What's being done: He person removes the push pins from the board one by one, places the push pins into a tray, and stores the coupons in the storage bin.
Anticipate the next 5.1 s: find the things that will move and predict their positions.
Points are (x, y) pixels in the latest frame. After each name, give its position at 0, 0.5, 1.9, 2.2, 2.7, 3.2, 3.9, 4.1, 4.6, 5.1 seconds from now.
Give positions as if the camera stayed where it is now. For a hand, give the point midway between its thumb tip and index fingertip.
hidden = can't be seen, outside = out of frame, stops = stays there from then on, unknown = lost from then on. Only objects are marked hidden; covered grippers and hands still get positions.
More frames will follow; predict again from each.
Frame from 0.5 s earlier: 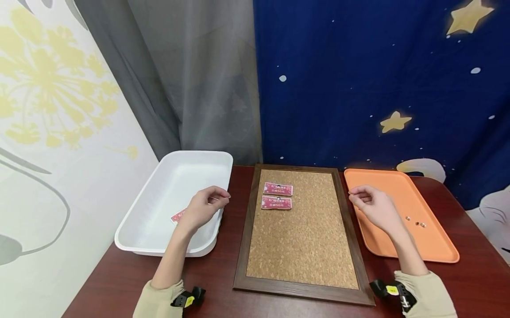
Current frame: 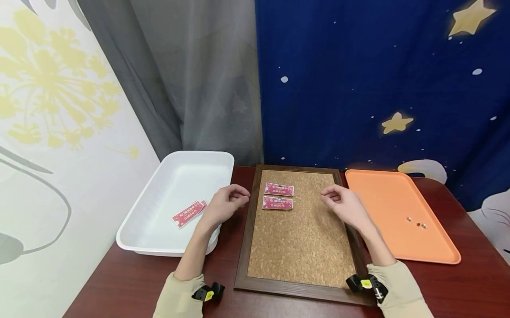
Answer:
left hand: (243, 198) (253, 198) (260, 199) stops
right hand: (318, 196) (295, 198) (276, 199) stops

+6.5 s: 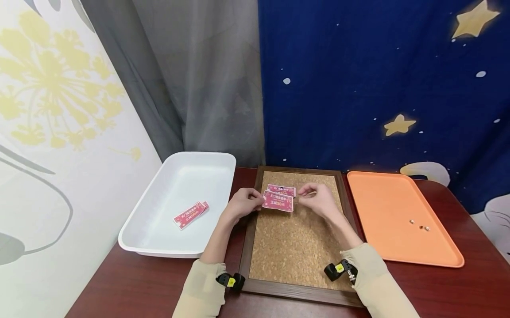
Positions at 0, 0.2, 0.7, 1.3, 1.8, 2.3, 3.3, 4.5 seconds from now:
pink coupon: (278, 202) (275, 201) (260, 196) (241, 194) (224, 195) (205, 199) (190, 207) (189, 209)
metal push pin: (297, 194) (303, 195) (318, 193) (340, 194) hidden hidden hidden (410, 226)
left hand: (258, 202) (254, 201) (239, 198) (219, 197) (202, 200) (184, 204) (167, 213) (168, 208)
right hand: (297, 198) (301, 197) (315, 195) (336, 192) (359, 195) (389, 205) (410, 226) (409, 217)

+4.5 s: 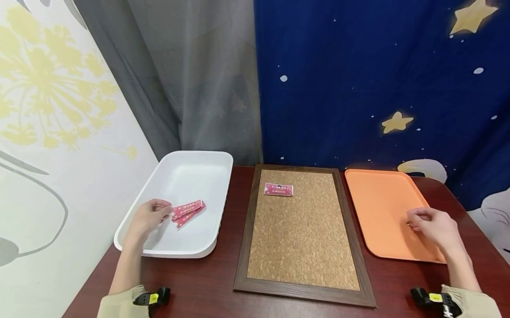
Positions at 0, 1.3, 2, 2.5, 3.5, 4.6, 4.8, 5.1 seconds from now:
left hand: (164, 208) (225, 192) (252, 189) (260, 188) stops
right hand: (407, 215) (340, 195) (301, 189) (282, 187) (278, 187) (274, 189) stops

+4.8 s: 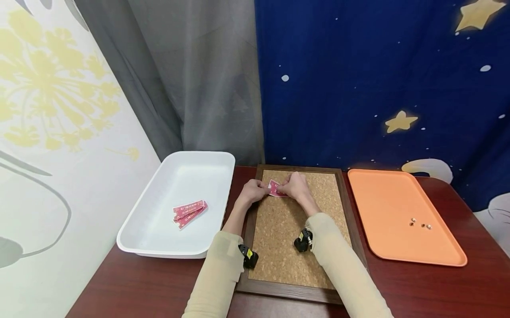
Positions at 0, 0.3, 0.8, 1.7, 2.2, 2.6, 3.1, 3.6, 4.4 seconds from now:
pink coupon: (276, 189) (276, 189) (277, 189) (278, 189) (278, 185) (271, 182) (248, 180) (221, 181) (194, 198)
metal push pin: hidden hidden hidden (289, 183) (298, 182) (311, 186) (340, 190) (375, 199) (415, 212)
left hand: (264, 192) (264, 192) (265, 192) (261, 192) (260, 190) (252, 186) (228, 187) (202, 190) (176, 208)
right hand: (276, 190) (276, 189) (278, 188) (287, 186) (295, 184) (309, 186) (339, 191) (374, 197) (415, 211)

